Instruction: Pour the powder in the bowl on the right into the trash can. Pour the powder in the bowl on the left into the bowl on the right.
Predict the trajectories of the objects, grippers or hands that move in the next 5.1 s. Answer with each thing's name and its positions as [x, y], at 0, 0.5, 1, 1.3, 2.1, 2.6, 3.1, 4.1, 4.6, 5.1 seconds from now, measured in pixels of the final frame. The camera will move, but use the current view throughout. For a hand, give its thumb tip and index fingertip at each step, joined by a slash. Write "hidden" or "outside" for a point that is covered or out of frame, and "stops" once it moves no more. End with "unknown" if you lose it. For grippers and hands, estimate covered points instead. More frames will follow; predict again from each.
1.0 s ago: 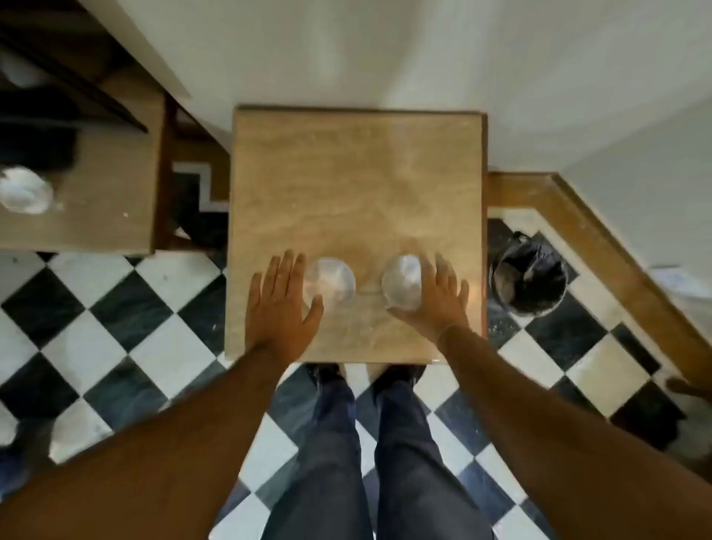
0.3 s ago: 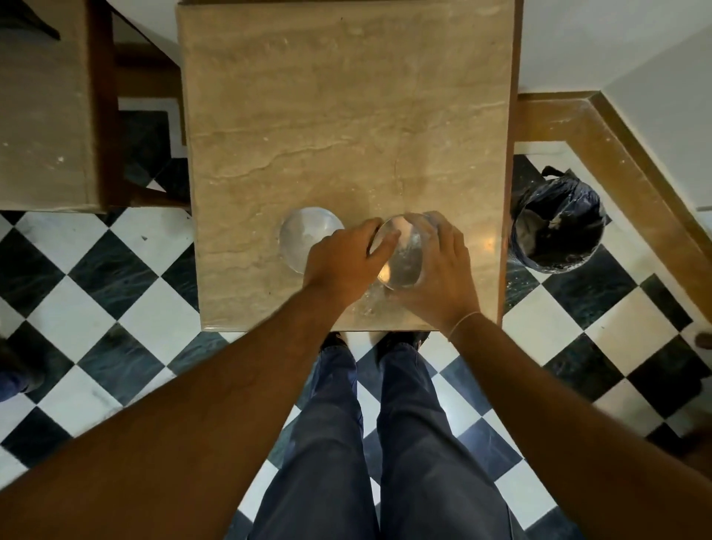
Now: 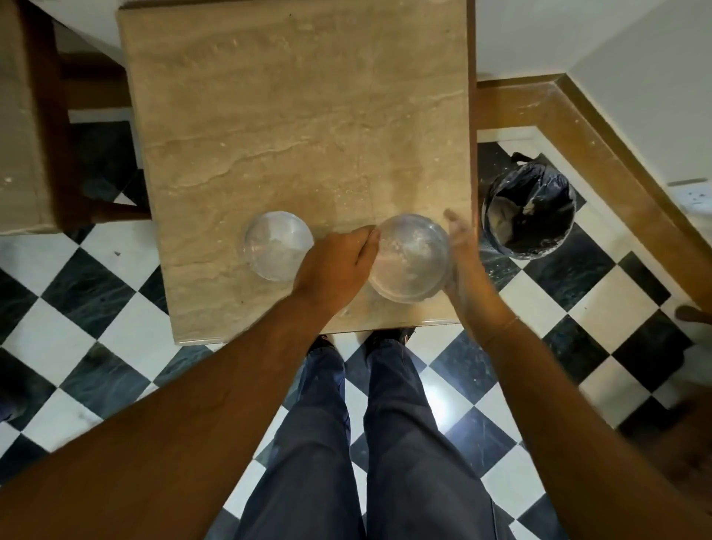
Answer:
small round steel bowl: [408, 258] [538, 227] [586, 185] [577, 181] [429, 230] [382, 231] [383, 233] stops
small round steel bowl: [278, 246] [278, 246] [278, 246] [278, 246] [278, 246] [279, 245] [368, 234] [559, 193] [583, 165] [518, 203]
left hand: [371, 229]/[371, 246] [405, 212]/[390, 173] [312, 229]/[307, 203] [285, 237]/[277, 213] [323, 263]/[255, 205] [319, 266]/[260, 205] [402, 272]/[351, 177] [284, 246]/[255, 213] [276, 253]/[248, 223] [336, 265]/[284, 206]
right hand: [433, 225]/[431, 214] [575, 198]/[537, 205] [551, 183]/[612, 166] [540, 182]/[598, 167] [471, 192]/[434, 201] [402, 192]/[408, 229] [412, 187]/[380, 208] [521, 197]/[571, 163] [542, 169]/[609, 143] [529, 162]/[492, 182]

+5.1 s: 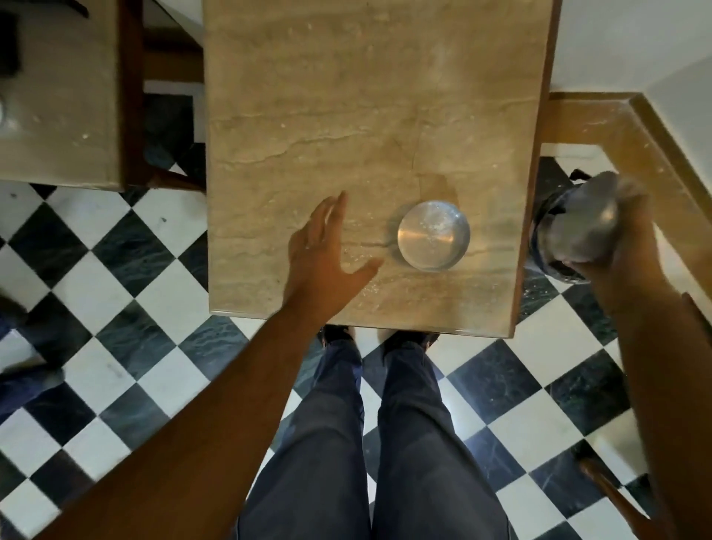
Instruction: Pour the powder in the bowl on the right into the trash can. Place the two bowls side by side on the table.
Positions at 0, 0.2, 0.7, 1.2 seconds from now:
small round steel bowl: [587, 218] [432, 236] [336, 234] [332, 235]
left hand: [380, 257]/[337, 192] [437, 289]/[390, 171] [370, 272]/[325, 189] [364, 265]/[321, 186]
right hand: [608, 177]/[558, 194] [456, 199]/[421, 209] [417, 195]/[408, 214] [459, 224]/[470, 212]

